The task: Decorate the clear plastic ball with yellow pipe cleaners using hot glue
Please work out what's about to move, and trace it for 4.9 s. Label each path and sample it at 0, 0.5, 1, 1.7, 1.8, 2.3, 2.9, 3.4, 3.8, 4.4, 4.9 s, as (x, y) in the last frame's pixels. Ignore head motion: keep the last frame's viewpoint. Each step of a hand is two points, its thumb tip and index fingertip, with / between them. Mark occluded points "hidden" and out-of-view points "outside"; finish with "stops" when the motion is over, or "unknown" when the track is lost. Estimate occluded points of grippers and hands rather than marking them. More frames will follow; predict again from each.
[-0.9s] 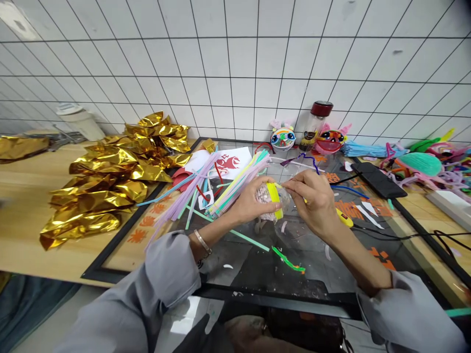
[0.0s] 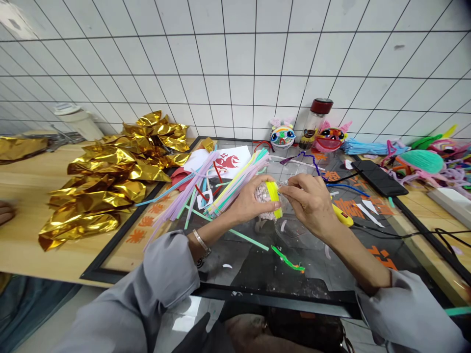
clear plastic ball with yellow pipe cleaner band: (271, 199) (270, 198) (271, 200) (273, 200) (274, 201) (273, 202) (274, 201) (274, 203) (277, 207) (279, 206) (271, 198)
left hand: (278, 205)/(274, 184) (279, 205)/(275, 184) (279, 205)/(277, 186) (283, 220)/(279, 188) (284, 227)/(279, 188) (280, 223)/(279, 188) (279, 217)/(277, 188) (282, 218)/(278, 189) (283, 240)/(281, 188) (283, 229)/(281, 189) (278, 215)/(270, 182)
right hand: (287, 191)/(280, 193) (287, 193)/(279, 195) (287, 193)/(278, 194) (287, 194)/(277, 193) (287, 194)/(278, 193) (290, 196)/(277, 194) (293, 196)/(277, 192) (284, 207)/(277, 192) (283, 206)/(277, 191) (287, 201)/(285, 186) (325, 185)/(326, 193)

